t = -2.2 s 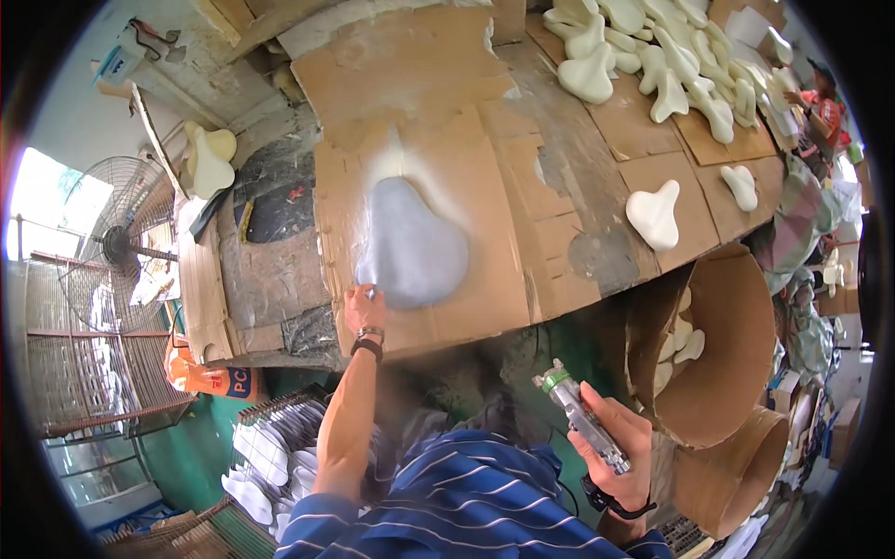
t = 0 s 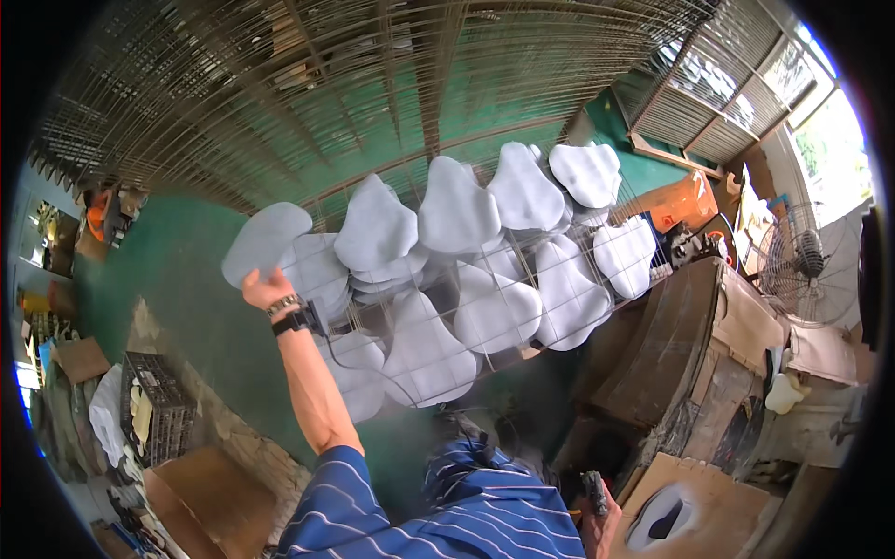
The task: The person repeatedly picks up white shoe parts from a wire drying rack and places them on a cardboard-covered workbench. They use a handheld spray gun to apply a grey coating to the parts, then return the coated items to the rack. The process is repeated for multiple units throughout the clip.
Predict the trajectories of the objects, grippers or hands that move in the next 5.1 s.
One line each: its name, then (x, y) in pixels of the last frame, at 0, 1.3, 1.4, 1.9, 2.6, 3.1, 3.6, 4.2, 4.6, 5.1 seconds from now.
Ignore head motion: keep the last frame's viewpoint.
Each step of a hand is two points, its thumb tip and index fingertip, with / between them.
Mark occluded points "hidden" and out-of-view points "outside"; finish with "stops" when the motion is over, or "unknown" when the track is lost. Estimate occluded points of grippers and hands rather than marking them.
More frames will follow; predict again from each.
metal spray gun: (596, 493) (573, 528) (575, 530) outside outside outside outside outside outside outside
grey saddle-shaped cover: (266, 243) (337, 275) (337, 275) (337, 275) hidden hidden hidden hidden hidden hidden
grey saddle-shaped cover: (657, 518) (657, 518) (657, 518) (657, 518) (657, 518) (667, 523) (674, 528) stops
left hand: (249, 264)/(251, 256) (530, 424)/(532, 415) (533, 424)/(535, 415) (588, 469)/(590, 462) (631, 497)/(630, 503) (637, 492)/(639, 501) (607, 420)/(609, 428) (590, 401)/(588, 409) (613, 432)/(614, 439) (622, 468)/(619, 478)
right hand: (588, 499)/(593, 478) (563, 533)/(580, 518) (566, 535)/(582, 521) outside/(596, 555) outside outside outside outside outside outside

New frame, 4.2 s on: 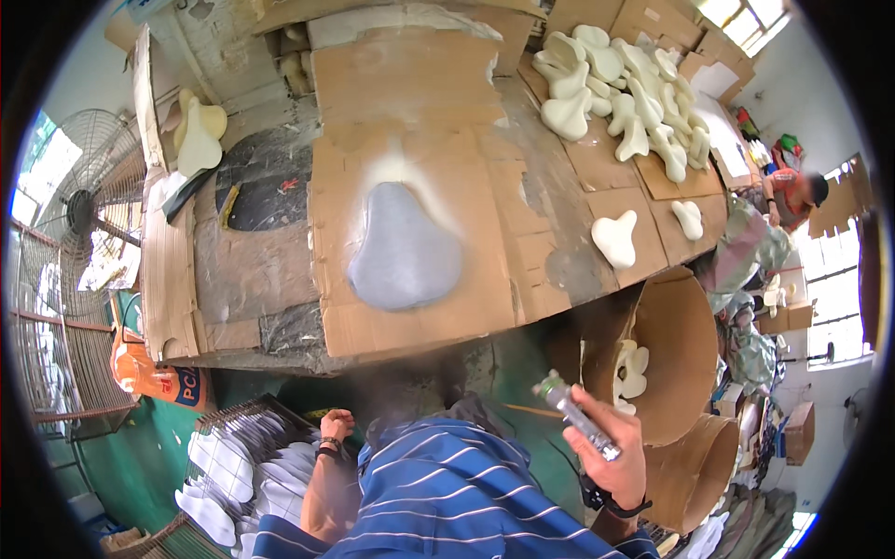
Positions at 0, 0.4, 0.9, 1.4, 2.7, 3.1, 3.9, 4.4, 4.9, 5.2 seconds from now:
metal spray gun: (578, 416) (547, 397) (569, 403) (569, 411) (571, 419) (572, 414) (564, 399) (537, 371) (486, 328) (486, 314)
grey saddle-shaped cover: (403, 252) (403, 252) (403, 252) (403, 252) (403, 252) (408, 250) (432, 178) (334, 243) (343, 533) outside
left hand: (341, 421)/(348, 412) (348, 397)/(353, 386) (374, 365)/(386, 356) (343, 419)/(353, 408) (354, 351)/(359, 340) (368, 300)/(360, 293) (371, 169)/(367, 164) (287, 298)/(282, 269) (350, 515)/(348, 514) outside
right hand: (565, 435)/(573, 391) (537, 416)/(548, 367) (557, 420)/(571, 373) (563, 427)/(570, 381) (558, 438)/(568, 400) (564, 429)/(576, 386) (556, 415)/(568, 375) (531, 389)/(527, 358) (492, 337)/(485, 327) (491, 324)/(477, 312)

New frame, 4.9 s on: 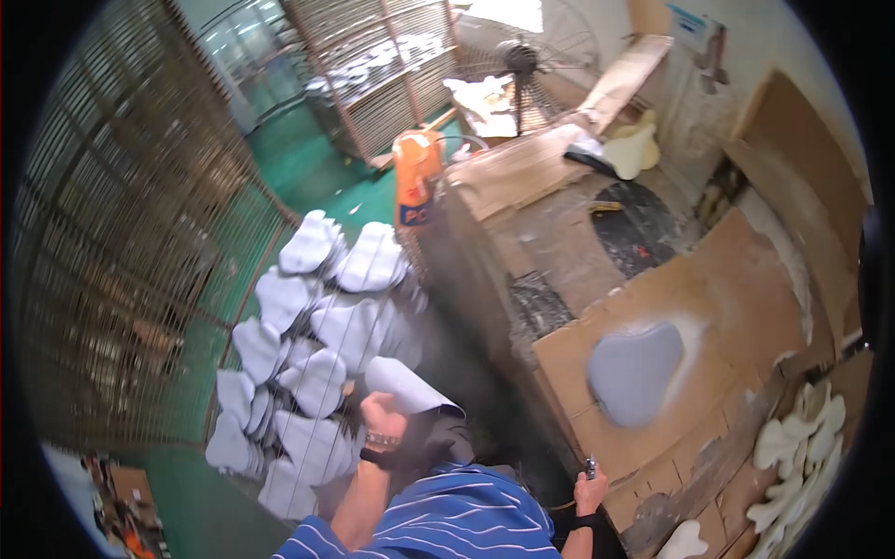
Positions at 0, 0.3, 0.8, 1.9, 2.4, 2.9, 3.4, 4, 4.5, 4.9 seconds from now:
metal spray gun: (590, 468) (599, 465) (551, 425) (571, 468) (592, 473) (590, 478) (599, 523) (602, 534) (579, 547) (613, 533)
grey saddle-shaped cover: (410, 387) (301, 391) (201, 435) hidden hidden hidden hidden hidden hidden hidden
left hand: (387, 390)/(388, 388) (313, 408)/(314, 400) (218, 464)/(209, 455) (406, 414)/(408, 415) (420, 394)/(424, 385) (530, 361)/(538, 366) (532, 359)/(539, 359) (534, 357)/(541, 359) (535, 356)/(541, 359) (576, 373)/(584, 359)
right hand: (584, 476)/(590, 468) (591, 472)/(598, 456) (549, 438)/(554, 431) (556, 480)/(577, 458) (584, 480)/(599, 473) (580, 483)/(596, 478) (577, 527)/(625, 513) (579, 537)/(627, 521) (559, 550)/(605, 533) (590, 533)/(639, 521)

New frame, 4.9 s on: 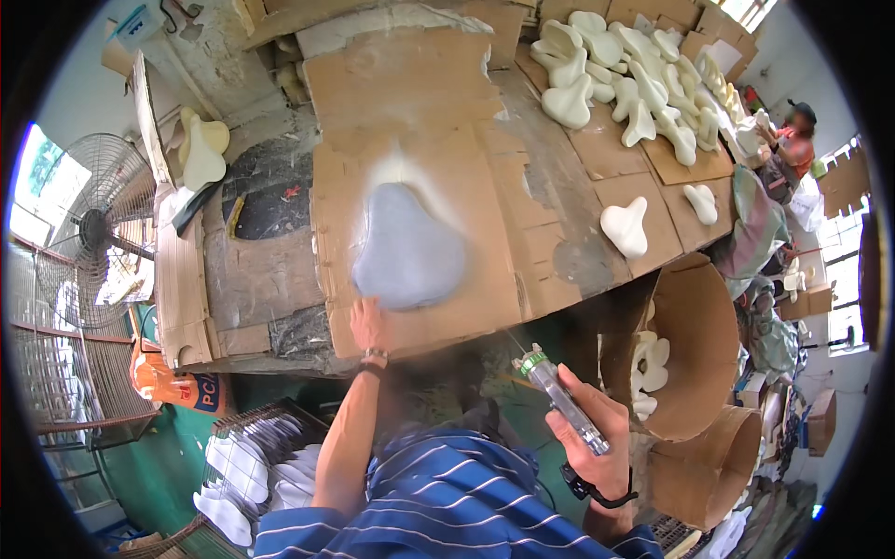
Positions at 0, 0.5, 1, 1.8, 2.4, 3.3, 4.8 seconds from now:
metal spray gun: (562, 398) (555, 405) (584, 412) (562, 391) (569, 400) (573, 413) (498, 361)
grey saddle-shaped cover: (407, 252) (406, 250) (403, 251) (403, 251) (403, 251) (403, 251) (275, 352)
left hand: (384, 314)/(371, 301) (381, 301)/(362, 275) (362, 329)/(344, 311) (346, 395)/(334, 385) (352, 392)/(341, 382) (355, 340)/(345, 330) (255, 397)/(243, 372)
right hand: (550, 418)/(562, 367) (547, 425)/(557, 375) (575, 432)/(586, 380) (558, 412)/(560, 356) (571, 425)/(566, 369) (590, 438)/(569, 385) (500, 376)/(488, 346)

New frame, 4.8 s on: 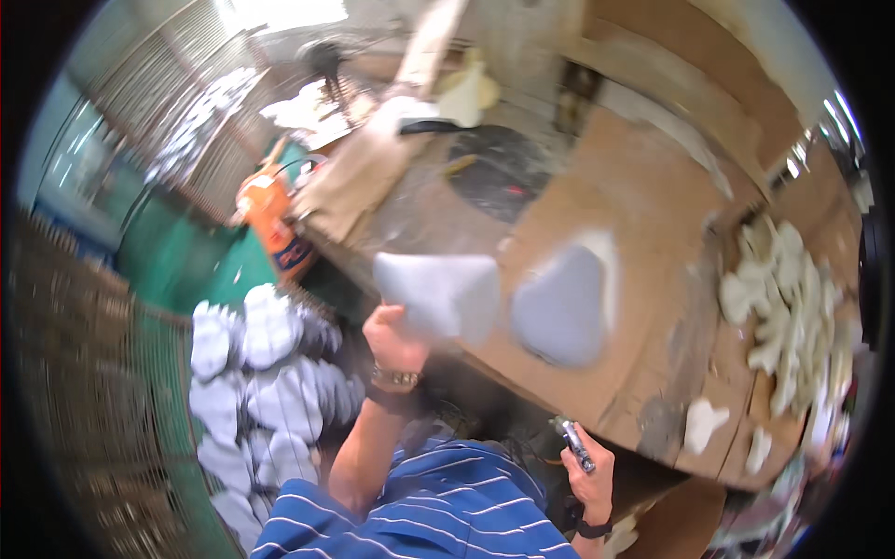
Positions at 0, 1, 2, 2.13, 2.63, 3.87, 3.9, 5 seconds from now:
metal spray gun: (575, 443) (577, 382) (564, 466) (560, 464) (622, 502) (574, 517) (575, 512) (619, 496)
grey saddle-shaped cover: (438, 295) (332, 519) hidden hidden hidden hidden hidden hidden
left hand: (396, 310)/(406, 285) (341, 551)/(345, 553) (349, 365)/(351, 349) (364, 374)/(368, 360) (374, 406)/(378, 413) (376, 400)/(379, 394) (377, 398)/(380, 392) (392, 396)/(394, 389)
right hand: (567, 454)/(578, 427) (577, 397)/(583, 398) (549, 471)/(573, 452) (544, 479)/(574, 454) (598, 526)/(647, 482) (563, 544)/(598, 495) (564, 539)/(599, 489) (597, 511)/(639, 474)

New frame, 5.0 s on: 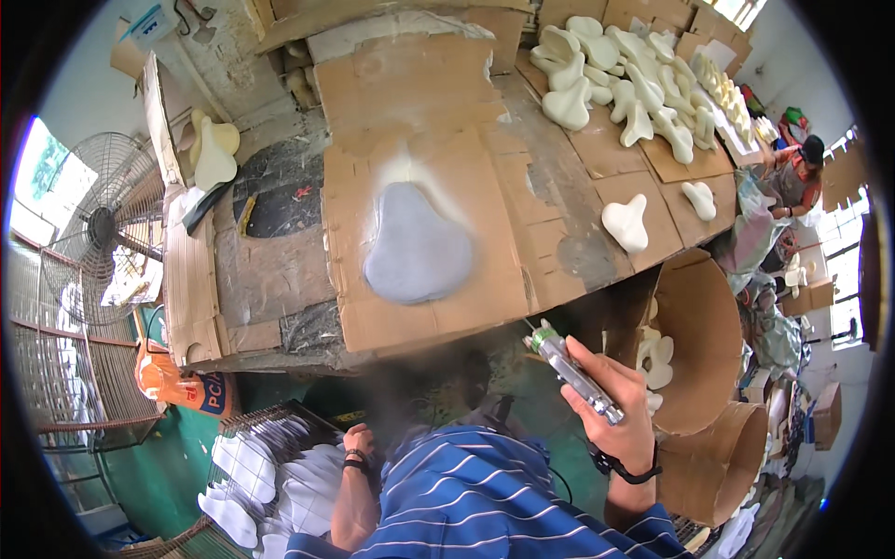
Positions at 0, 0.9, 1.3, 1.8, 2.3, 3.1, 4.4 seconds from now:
metal spray gun: (573, 372) (572, 401) (602, 380) (596, 381) (579, 377) (522, 365) (420, 402)
grey saddle-shaped cover: (415, 247) (415, 247) (415, 247) (423, 245) (420, 245) (208, 388) (366, 550)
left hand: (367, 431)/(363, 424) (363, 409)/(361, 402) (374, 317)/(370, 306) (381, 294)/(373, 285) (385, 289)/(382, 287) (250, 426)/(234, 396) (396, 549)/(402, 551)
right hand: (570, 398)/(570, 341) (583, 422)/(569, 370) (602, 406)/(600, 351) (608, 417)/(593, 351) (589, 414)/(580, 343) (521, 382)/(509, 344) (431, 412)/(405, 387)

